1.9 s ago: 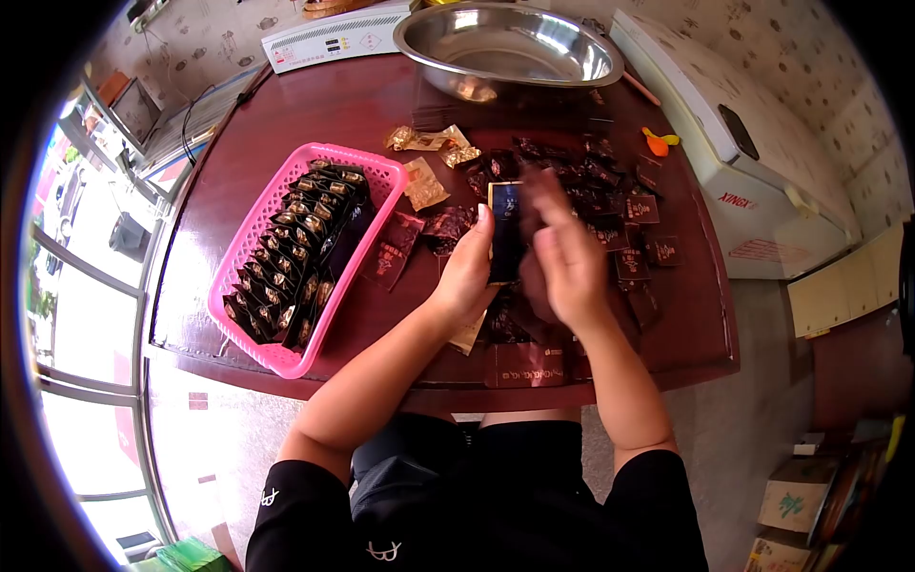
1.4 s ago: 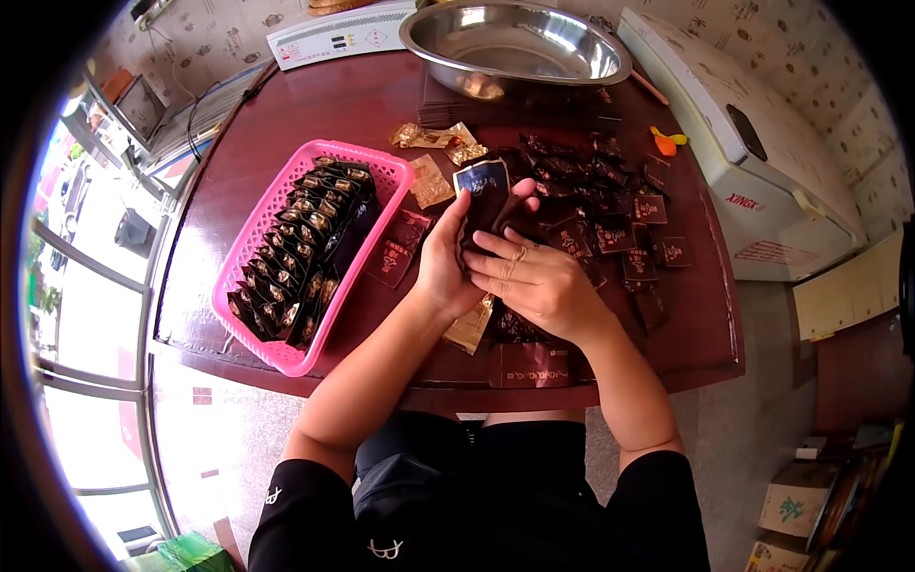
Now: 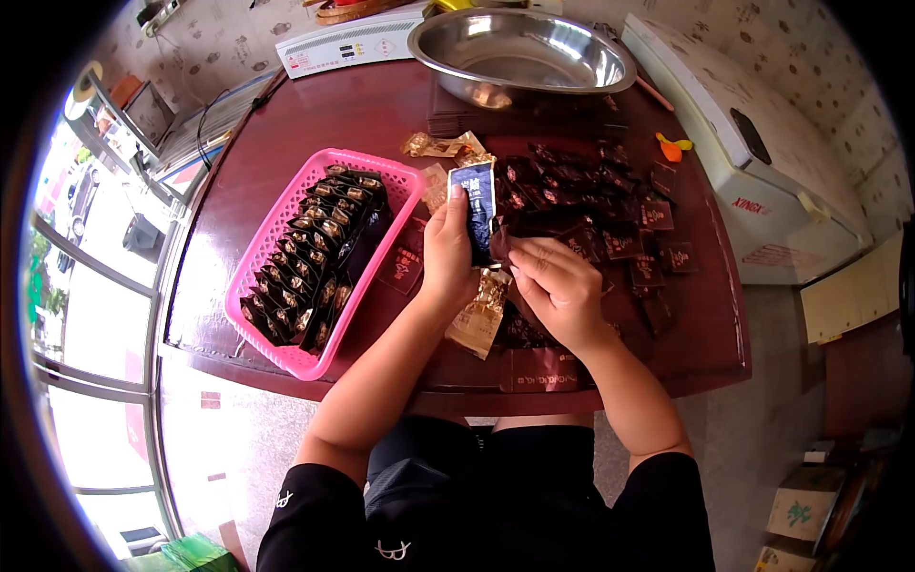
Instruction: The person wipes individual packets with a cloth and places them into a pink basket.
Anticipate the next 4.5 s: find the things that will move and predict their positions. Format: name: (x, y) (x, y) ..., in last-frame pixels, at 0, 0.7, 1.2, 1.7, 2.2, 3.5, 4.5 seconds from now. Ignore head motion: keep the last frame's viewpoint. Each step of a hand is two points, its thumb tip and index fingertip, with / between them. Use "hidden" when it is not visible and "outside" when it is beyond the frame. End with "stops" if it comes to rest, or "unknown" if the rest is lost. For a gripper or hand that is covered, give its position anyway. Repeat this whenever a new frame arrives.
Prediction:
dark brown cloth: (502, 246) (531, 277) (529, 278) (534, 288) (535, 289) (531, 275) (521, 220)
dark blue foil packet: (475, 212) (491, 213) (507, 219) (523, 233) (520, 244) (473, 217) (505, 202)
left hand: (449, 186)/(480, 195) (456, 186)/(508, 183) (500, 207)/(499, 186) (517, 221)/(525, 200) (518, 226)/(530, 205) (445, 182)/(485, 195) (487, 204)/(514, 200)
right hand: (517, 267)/(508, 248) (529, 251)/(528, 239) (524, 272)/(518, 261) (542, 259)/(537, 247) (539, 263)/(532, 250) (543, 251)/(531, 233) (504, 274)/(497, 232)

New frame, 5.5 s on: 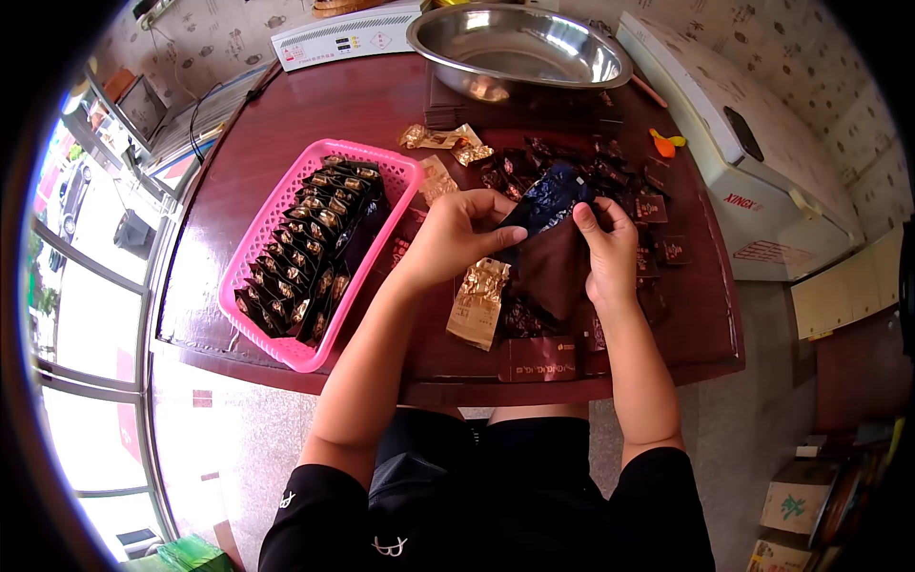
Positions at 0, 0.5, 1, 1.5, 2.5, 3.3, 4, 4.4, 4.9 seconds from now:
dark brown cloth: (552, 267) (544, 273) (546, 294) (533, 300) (554, 291) (547, 259) (478, 230) (546, 247) (472, 257)
dark blue foil packet: (545, 203) (525, 211) (503, 254) (362, 192) (381, 207) (370, 223) stops
gold foil packet: (479, 302) (479, 302) (479, 302) (479, 302) (479, 302) (490, 314) (478, 266) (470, 232) (468, 217)
left hand: (522, 235)/(518, 221) (531, 233)/(506, 173) (506, 258)/(507, 241) (358, 211)/(339, 198) (372, 227)/(385, 195) (510, 301)/(483, 249) (451, 201)/(484, 195) (437, 191)/(476, 173) (437, 193)/(474, 177)
right hand: (573, 206)/(576, 202) (543, 224)/(554, 217) (526, 266)/(536, 246) (512, 273)/(527, 260) (525, 253)/(541, 246) (545, 245)/(545, 197) (482, 285)/(463, 251) (596, 202)/(575, 195) (482, 304)/(458, 270)

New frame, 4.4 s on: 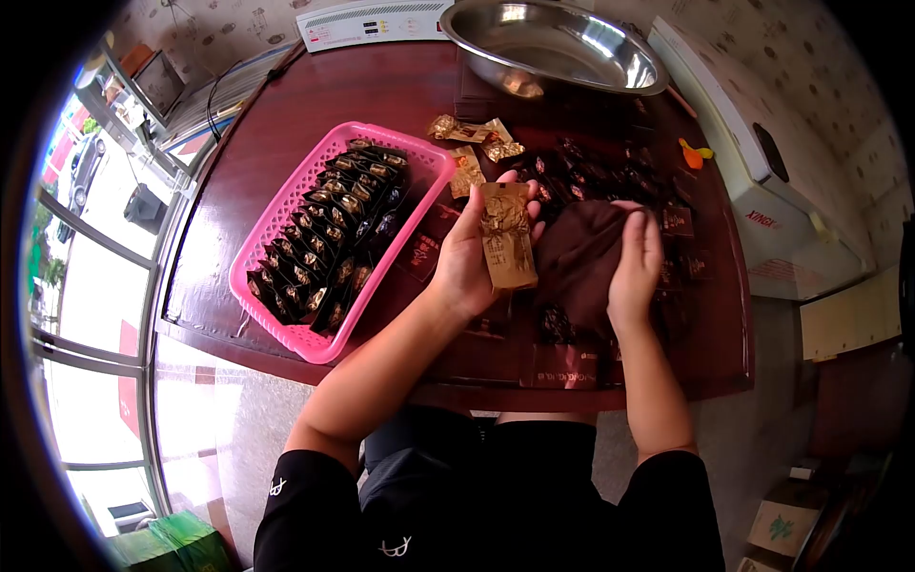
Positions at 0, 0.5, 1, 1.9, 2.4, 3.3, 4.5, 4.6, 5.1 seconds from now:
dark brown cloth: (579, 255) (505, 260) (608, 251) (531, 239) (588, 272) (518, 232) (566, 264) (561, 273) (558, 267)
gold foil packet: (506, 235) (505, 219) (560, 253) hidden hidden (515, 197) (518, 227) (431, 170) (411, 186)
left hand: (472, 187)/(513, 172) (473, 189)/(510, 175) (553, 258)/(542, 242) (496, 205)/(544, 213) (594, 307)/(581, 302) (501, 220)/(535, 208) (509, 244)/(509, 210) (437, 192)/(433, 155) (412, 200)/(418, 169)
right hand: (634, 213)/(613, 204) (511, 308)/(491, 273) (578, 238)/(593, 216) (522, 273)/(524, 217) (610, 221)/(580, 235) (502, 291)/(500, 232) (566, 247)/(569, 220) (572, 239)/(576, 215) (554, 255)/(557, 229)

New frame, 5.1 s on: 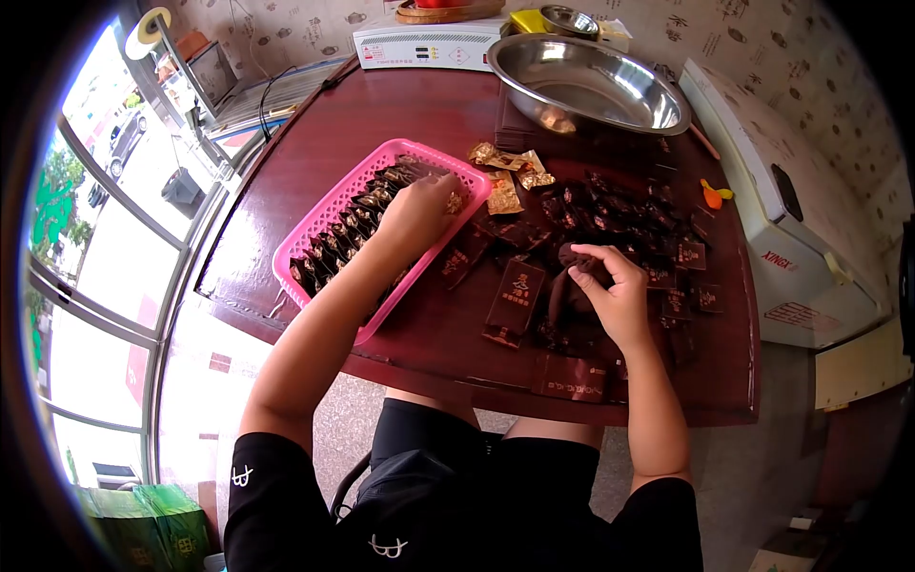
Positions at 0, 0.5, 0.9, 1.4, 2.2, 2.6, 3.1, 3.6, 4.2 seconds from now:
dark brown cloth: (573, 282) (567, 280) (574, 287) (589, 266) (576, 246) (624, 263) (571, 246) (625, 258) (612, 271)
gold foil packet: (452, 200) (448, 207) (446, 212) stops
gold foil packet with orange label: (503, 193) (503, 193) (503, 193) (518, 199) (591, 222) (595, 257) (593, 214) (568, 229) (583, 266)
left hand: (452, 213)/(459, 186) (450, 209)/(456, 198) (498, 212)/(506, 203) (534, 226)/(521, 216) (545, 232)/(562, 218) (559, 238)/(582, 224) (523, 214)/(566, 214) (553, 229)/(560, 216) (590, 277)/(602, 257)
right hand: (571, 271)/(575, 248) (567, 271)/(577, 247) (572, 268)/(592, 255) (614, 242)/(612, 230) (563, 271)/(564, 256) (656, 237)/(650, 229) (561, 285)/(551, 260) (647, 257)/(651, 236) (638, 236)/(622, 228)

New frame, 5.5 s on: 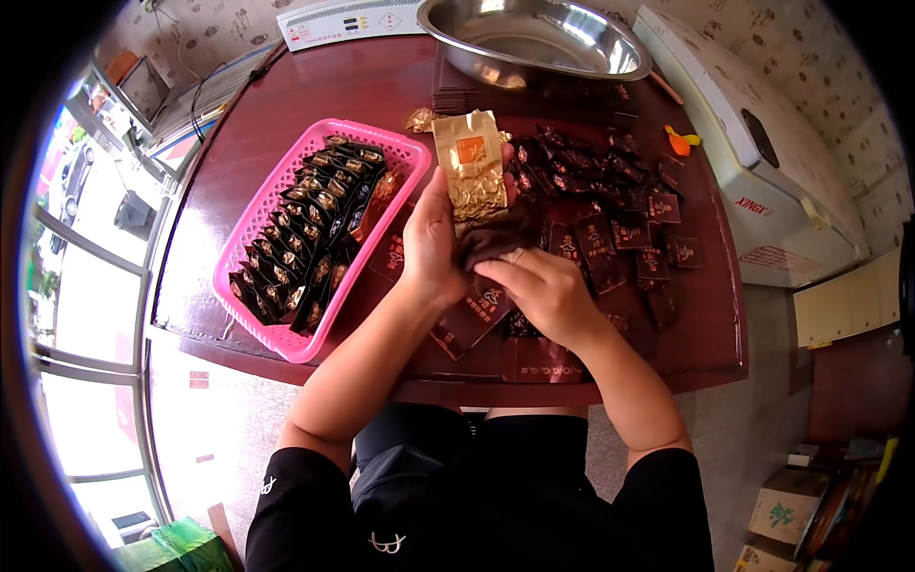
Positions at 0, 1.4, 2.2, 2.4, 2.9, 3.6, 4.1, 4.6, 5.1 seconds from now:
dark brown cloth: (497, 240) (518, 237) (554, 227) (546, 211) (549, 249) (549, 267) (545, 261) (540, 263) (538, 265)
gold foil packet with orange label: (470, 166) (513, 171) (519, 194) (513, 205) (542, 287) (399, 200) (373, 184) (373, 186) (380, 184)
left hand: (444, 166)/(494, 148) (461, 178)/(527, 184) (490, 182)/(528, 196) (498, 188)/(523, 202) (541, 254)/(537, 227) (367, 204)/(386, 178) (368, 202)/(373, 180) (373, 173)/(372, 165) (367, 202)/(378, 180)
right hand: (502, 282)/(483, 260) (507, 267)/(495, 238) (554, 239)/(542, 217) (558, 238)/(546, 211) (568, 236)/(559, 223) (579, 237)/(574, 224) (555, 251)/(549, 240) stops

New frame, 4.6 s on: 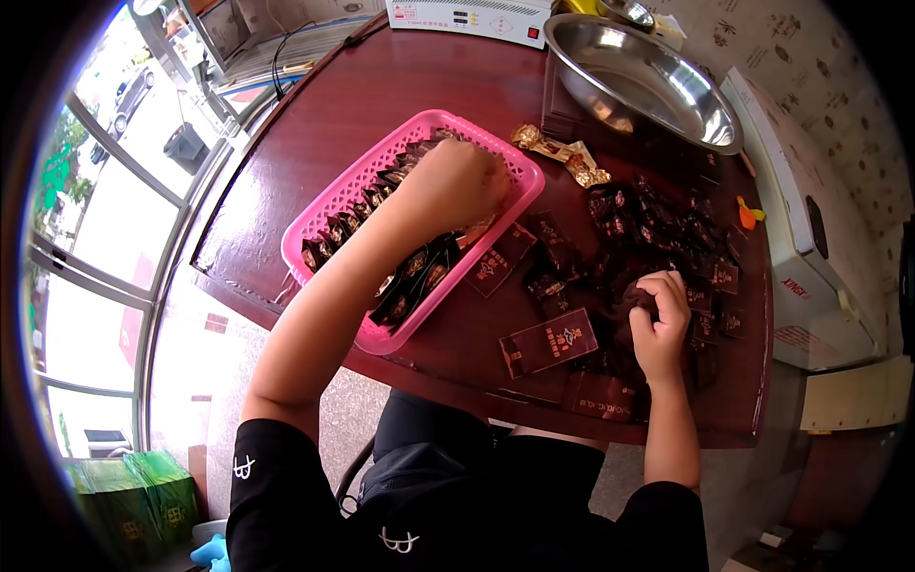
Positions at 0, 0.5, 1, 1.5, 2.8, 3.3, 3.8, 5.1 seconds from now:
dark brown cloth: (631, 312) (628, 313) (630, 312) (632, 312) (676, 278) (683, 288) (679, 292) (685, 316)
crinkled gold foil packet: (540, 142) (540, 142) (540, 142) (540, 142) (646, 259) (623, 235) (629, 250) (658, 319)
left hand: (497, 185)/(493, 175) (479, 211)/(492, 190) (478, 222)/(515, 176) (493, 210)/(509, 202) (656, 283)/(659, 285) (620, 239)/(643, 235) (627, 252)/(643, 241) (645, 328)/(661, 323)

